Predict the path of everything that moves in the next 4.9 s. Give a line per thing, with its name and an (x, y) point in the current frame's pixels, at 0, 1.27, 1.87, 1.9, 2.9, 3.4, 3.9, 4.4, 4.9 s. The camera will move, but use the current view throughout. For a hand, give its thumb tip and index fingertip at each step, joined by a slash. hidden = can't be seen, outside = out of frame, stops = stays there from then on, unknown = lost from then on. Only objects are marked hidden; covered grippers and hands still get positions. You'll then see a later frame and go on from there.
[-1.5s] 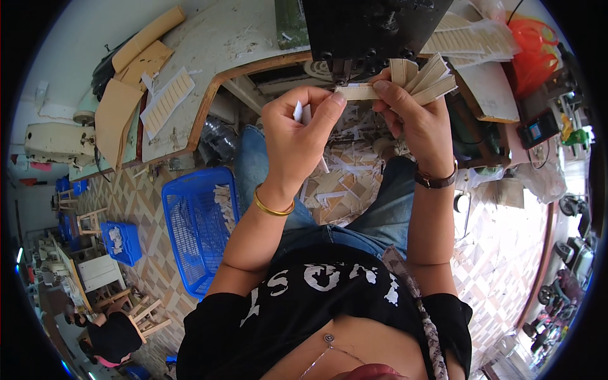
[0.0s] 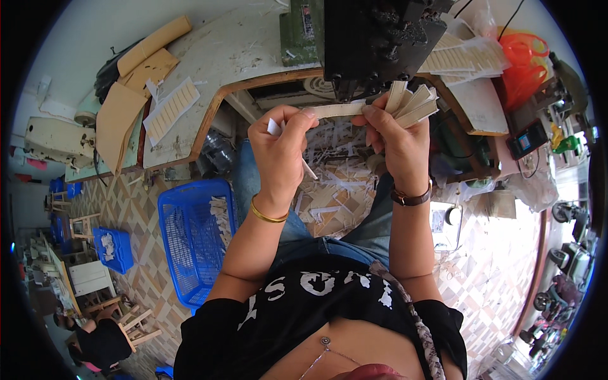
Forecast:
fanned bunch of beige strips: (410, 103) (369, 166) (391, 160) (396, 156) (424, 112) (422, 102) (394, 130) (420, 117) (409, 103)
stack of trimmed beige strips: (280, 133) (278, 192) (301, 148) (303, 146) (310, 125) (294, 127) (256, 153) (299, 129) (284, 132)
left hand: (309, 112)/(311, 123) (280, 131)/(273, 155) (337, 139)/(339, 143) (341, 135)/(343, 139) (350, 112)/(351, 125) (326, 110)/(332, 121) (287, 133)/(290, 148) (332, 118)/(336, 130) (312, 110)/(323, 124)
right hand: (371, 107)/(371, 109) (349, 162)/(342, 170) (362, 157)/(354, 159) (367, 153)/(360, 155) (389, 109)/(385, 110) (387, 106)/(383, 101) (365, 120)/(360, 120) (383, 122)/(375, 110) (370, 109)/(364, 103)

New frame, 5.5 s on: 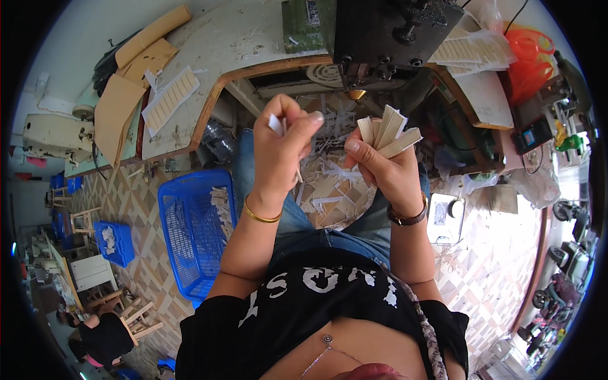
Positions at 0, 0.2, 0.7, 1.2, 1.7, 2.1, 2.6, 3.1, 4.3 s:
fanned bunch of beige strips: (389, 132) (386, 131) (416, 94) (420, 87) (422, 91) (383, 119) (421, 124) (382, 129) (424, 94)
stack of trimmed beige strips: (279, 128) (315, 129) (320, 108) (312, 110) (282, 127) (271, 153) (318, 132) (296, 151) (317, 111)
left hand: (315, 116)/(306, 128) (355, 121)/(349, 122) (360, 98)/(353, 110) (349, 97)/(348, 109) (309, 99)/(315, 110) (269, 107)/(270, 122) (350, 110)/(345, 114) (295, 112)/(296, 123) (353, 97)/(350, 107)
right hand: (352, 140)/(354, 140) (358, 141)/(355, 135) (390, 93)/(381, 95) (388, 84)/(388, 88) (372, 93)/(397, 102) (364, 122)/(361, 143) (389, 116)/(376, 113) (371, 125)/(355, 148) (384, 88)/(378, 89)

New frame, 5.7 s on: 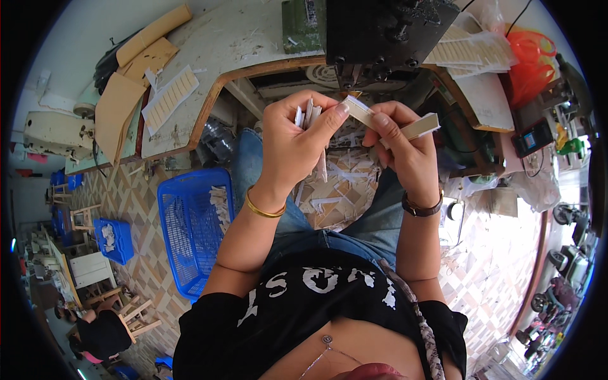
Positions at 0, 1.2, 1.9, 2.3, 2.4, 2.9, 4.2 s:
fanned bunch of beige strips: (418, 127) (423, 104) (352, 145) (373, 140) (384, 135) (365, 115) (334, 97)
stack of trimmed beige strips: (311, 122) (290, 126) (293, 153) (309, 174) (296, 167) (317, 121) (282, 117)
left hand: (349, 111)/(344, 117) (316, 101)/(320, 109) (307, 122)/(318, 136) (325, 133)/(328, 156) (317, 132)/(321, 148) (353, 115)/(351, 117) (308, 99)/(310, 113)
right hand: (373, 120)/(363, 124) (372, 97)/(379, 88) (331, 154)/(333, 152) (352, 140)/(349, 144) (360, 141)/(352, 153) (385, 120)/(375, 118) (364, 99)/(373, 91)

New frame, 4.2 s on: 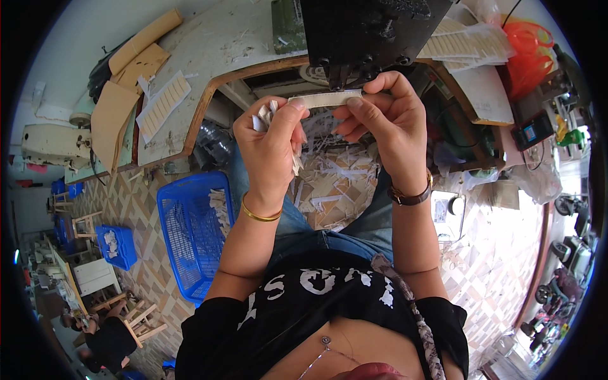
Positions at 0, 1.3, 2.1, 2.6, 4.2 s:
fanned bunch of beige strips: (325, 99) (329, 105) (317, 101) (287, 145) (293, 165)
stack of trimmed beige strips: (273, 122) (283, 125) (274, 128) (262, 184) (277, 187)
left hand: (298, 102)/(301, 116) (316, 107)/(320, 116) (294, 103)/(302, 116) (251, 149)/(270, 152) (265, 152)/(284, 141)
right hand: (356, 99)/(366, 90) (368, 111)/(369, 98) (354, 99)/(366, 99) (310, 159)/(311, 159) (310, 173)/(311, 172)

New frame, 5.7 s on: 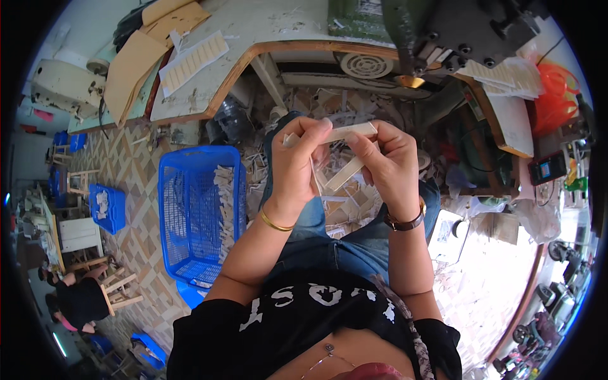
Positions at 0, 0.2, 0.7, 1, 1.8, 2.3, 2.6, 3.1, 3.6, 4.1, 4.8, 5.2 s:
fanned bunch of beige strips: (350, 132) (308, 170) (303, 169) hidden hidden hidden hidden hidden hidden hidden hidden hidden
stack of trimmed beige strips: (313, 161) (274, 179) (245, 203) (237, 203) (231, 194) (225, 182) (225, 182) (225, 182) (225, 182) (225, 182) hidden hidden
left hand: (324, 122)/(323, 137) (285, 124)/(296, 139) (251, 153)/(277, 161) (248, 158)/(265, 167) (231, 183)/(233, 184) (223, 175)/(223, 176) (217, 162)/(203, 160) (274, 172)/(267, 160) (266, 173)/(261, 163) (288, 163)/(284, 151) (372, 184)/(369, 179) (368, 171)/(365, 168)
right hand: (349, 134)/(348, 141) (305, 172)/(307, 165) (310, 147)/(313, 144) (266, 178)/(268, 173) (282, 206)/(281, 202) (276, 219)/(273, 215) (283, 233)/(286, 230) (360, 244)/(361, 242) (341, 238)/(341, 235) (365, 251)/(367, 249) (429, 287)/(435, 286) (410, 290)/(411, 290)

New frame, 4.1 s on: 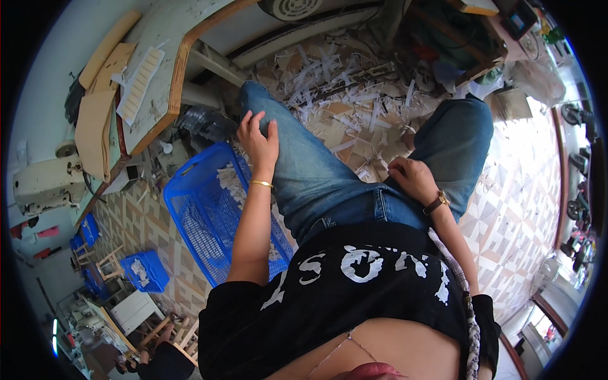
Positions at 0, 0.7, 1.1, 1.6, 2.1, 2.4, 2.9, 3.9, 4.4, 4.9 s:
beige strip with white paper edge: hidden hidden hidden (327, 99) (355, 99) (356, 105) (346, 114) (419, 133) (413, 99) (362, 105)
left hand: (274, 123)/(264, 115) (366, 106)/(360, 103) (357, 100)/(353, 99) (324, 106)/(323, 101) (357, 104)/(356, 101) (357, 110)/(352, 106) (348, 118)/(342, 117) (420, 138)/(421, 143) (421, 106)/(415, 115) (371, 113)/(371, 125)
right hand: (392, 171)/(394, 169) (473, 186)/(478, 183) (456, 198)/(457, 197) (456, 203)/(459, 207) (457, 187)/(460, 197) (456, 190)/(459, 199) (454, 191)/(459, 197) (429, 142)/(431, 138) (426, 102)/(424, 103) (411, 130)/(409, 130)

